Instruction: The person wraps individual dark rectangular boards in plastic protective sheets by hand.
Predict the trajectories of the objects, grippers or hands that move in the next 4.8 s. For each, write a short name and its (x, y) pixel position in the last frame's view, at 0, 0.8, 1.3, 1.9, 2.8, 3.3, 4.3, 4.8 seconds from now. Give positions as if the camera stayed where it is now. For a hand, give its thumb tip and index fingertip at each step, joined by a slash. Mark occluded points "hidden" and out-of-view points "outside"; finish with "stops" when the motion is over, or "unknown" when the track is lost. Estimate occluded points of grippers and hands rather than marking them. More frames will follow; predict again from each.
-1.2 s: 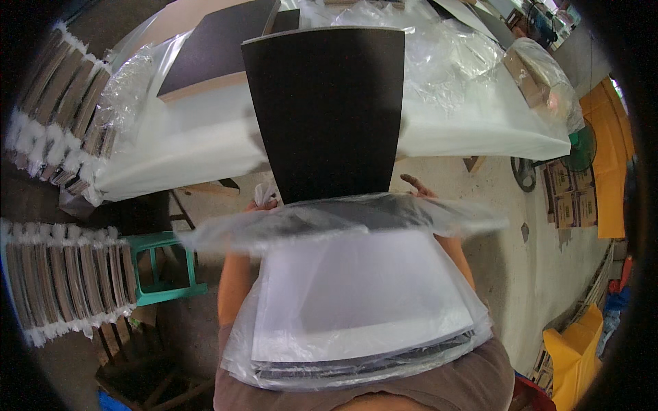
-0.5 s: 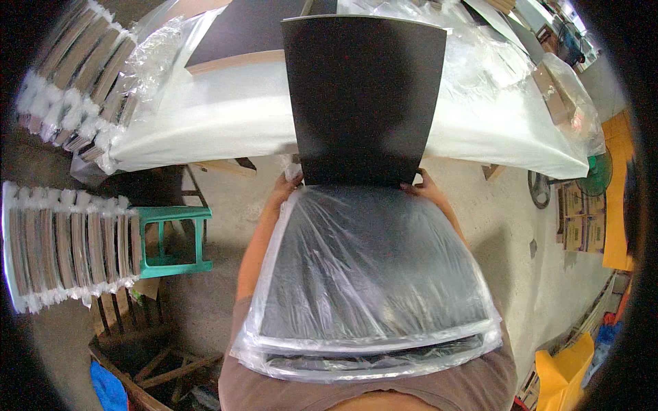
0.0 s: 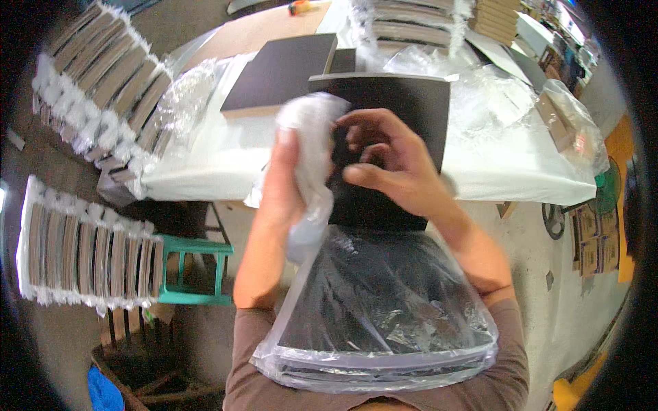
clear plastic bag: (311, 164) (365, 176) (357, 178) (346, 182) (374, 182) (371, 180) (376, 194) (400, 201)
left hand: (276, 128)/(317, 126) (356, 145)/(365, 141) (331, 160)/(359, 144) (287, 154)/(281, 150) (378, 156)/(375, 159) (373, 159)/(369, 157) (375, 165)/(368, 161) (392, 219)/(392, 178)
right hand: (346, 169)/(345, 128) (393, 143)/(403, 95) (365, 166)/(368, 129) (413, 131)/(405, 129) (395, 141)/(408, 123) (393, 153)/(406, 114) (385, 157)/(387, 145) (444, 117)/(433, 115)

